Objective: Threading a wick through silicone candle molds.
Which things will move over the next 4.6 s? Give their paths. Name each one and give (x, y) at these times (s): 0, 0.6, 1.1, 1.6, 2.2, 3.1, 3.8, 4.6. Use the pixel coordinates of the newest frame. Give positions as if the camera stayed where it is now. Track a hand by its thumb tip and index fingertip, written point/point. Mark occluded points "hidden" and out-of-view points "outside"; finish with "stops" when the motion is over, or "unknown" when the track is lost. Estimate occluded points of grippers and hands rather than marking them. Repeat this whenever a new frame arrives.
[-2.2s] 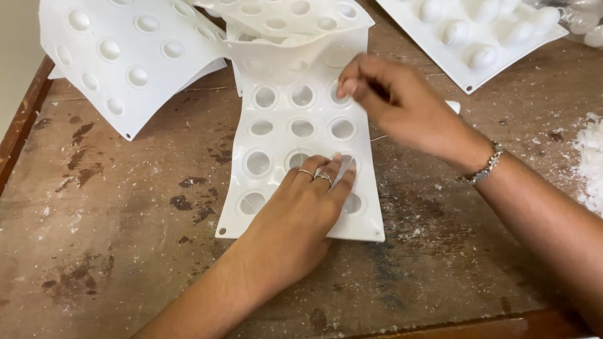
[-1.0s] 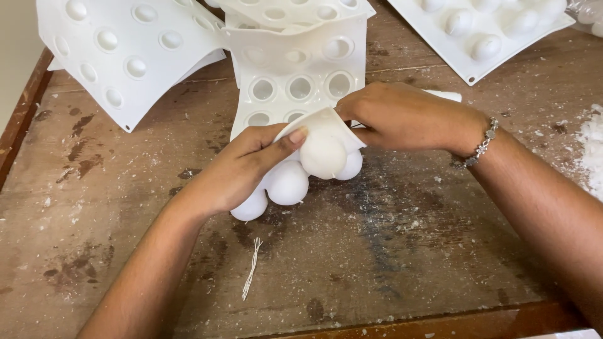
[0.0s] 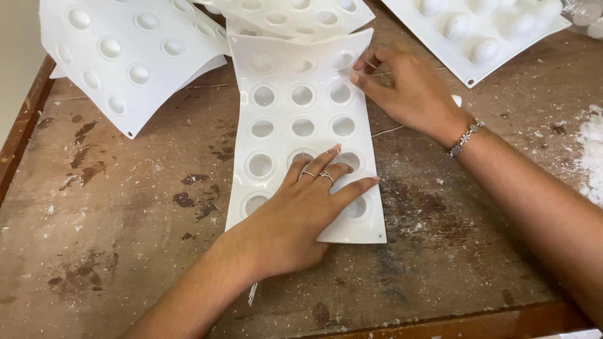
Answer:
white silicone sphere mold: (302, 132) (322, 109) (298, 139) (286, 138) stops
long metal needle: (377, 74) hidden hidden hidden (296, 93) (338, 162) (359, 288) (346, 305)
bunch of cut wicks: (253, 293) (253, 293) (253, 293) (253, 293) (253, 293) (253, 293) (294, 253) (331, 217)
left hand: (320, 242)/(374, 178) (254, 199)/(334, 164) (177, 186)/(227, 185) (216, 178)/(262, 152) (293, 131)/(294, 121) (330, 175)/(329, 171) (335, 300)/(335, 296) (327, 308)/(325, 309)
right hand: (352, 82)/(363, 72) (380, 62)/(376, 56) (387, 166)/(392, 176) (426, 176)/(418, 183) (331, 176)/(324, 156) (353, 222)/(342, 208) (355, 224)/(348, 212) (355, 221)/(348, 209)

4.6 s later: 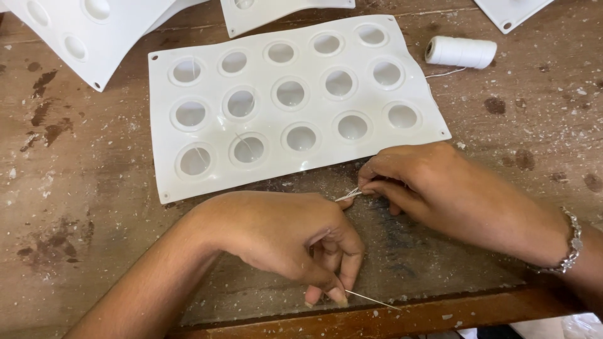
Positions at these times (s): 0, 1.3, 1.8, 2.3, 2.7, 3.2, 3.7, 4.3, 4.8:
long metal needle: (363, 298) (357, 320) (381, 300) (369, 110) (371, 125) (371, 134) (362, 134) (346, 120) (359, 118)
bunch of cut wicks: (347, 196) (351, 196) (353, 191) (342, 210) stops
single white wick: hidden hidden (391, 116) (390, 117) (386, 121) (380, 152) (379, 149) (399, 130) (391, 140)
left hand: (341, 302)/(337, 300) (332, 316)/(327, 309) (345, 288)/(349, 292) (353, 131)/(350, 131) (356, 146)/(358, 140) (361, 150)/(365, 144) (358, 147)/(360, 138) (345, 136)/(348, 122) (340, 143)/(344, 130)
right hand: (373, 197)/(365, 182) (369, 187)/(374, 174) (418, 113)/(411, 108) (411, 119)/(404, 111) (409, 123)/(403, 114) (390, 161)/(369, 131) (396, 149)/(385, 144) (397, 152)/(372, 126) (407, 140)/(403, 64)

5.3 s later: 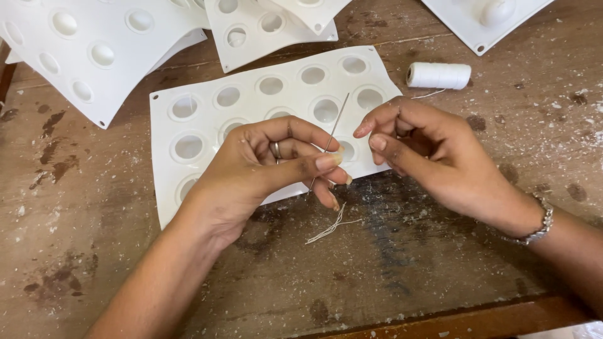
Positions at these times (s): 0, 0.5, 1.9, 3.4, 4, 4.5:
long metal needle: (330, 141) (334, 158) (329, 136) (339, 149) (355, 164) (382, 184)
single white wick: (373, 137) (365, 184) (358, 165) (360, 179) (359, 196) hidden
left hand: (329, 163)/(332, 151) (331, 172)/(340, 160) (334, 152)/(335, 142) (342, 164)/(339, 156) (347, 176)/(350, 164) (360, 203)/(369, 186)
right hand: (379, 144)/(368, 138) (388, 177)/(389, 180) (379, 169)/(373, 157) (371, 184)/(376, 172) (376, 192)/(369, 176) (377, 219)/(376, 213)

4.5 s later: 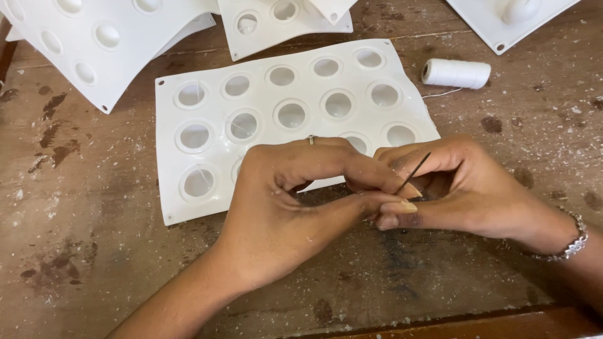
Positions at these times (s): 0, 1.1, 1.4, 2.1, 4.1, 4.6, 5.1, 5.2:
long metal needle: (405, 183) (357, 144) (352, 136) (340, 126) (386, 124) (381, 121) (389, 126) (384, 124)
left hand: (380, 201)/(391, 185) (364, 168)/(362, 154) (355, 157)/(355, 148) (350, 150)/(349, 139) unknown
right hand: (391, 219)/(390, 212) (404, 203)/(391, 178) (390, 190)/(378, 176) (421, 161)/(382, 151) (396, 167)/(388, 158) (394, 172)/(386, 161) (403, 172)/(392, 158) (402, 169)/(392, 153)

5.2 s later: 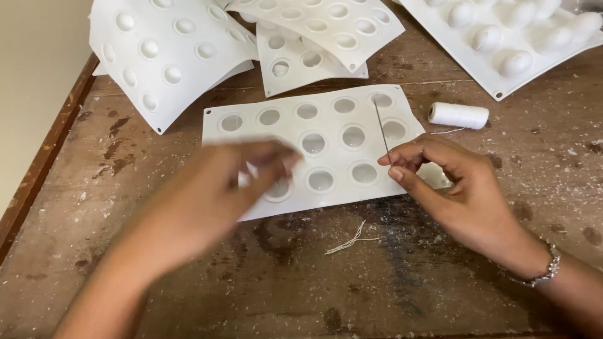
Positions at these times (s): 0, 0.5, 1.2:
white silicone sphere mold: (314, 148) (319, 154) (349, 144)
long metal needle: (384, 140) (388, 155) (396, 178)
left hand: (287, 174)/(297, 171) (275, 129)/(254, 107) (289, 162)/(285, 187)
right hand: (399, 178)/(391, 165) (409, 179)/(398, 168) (411, 194)/(399, 180)

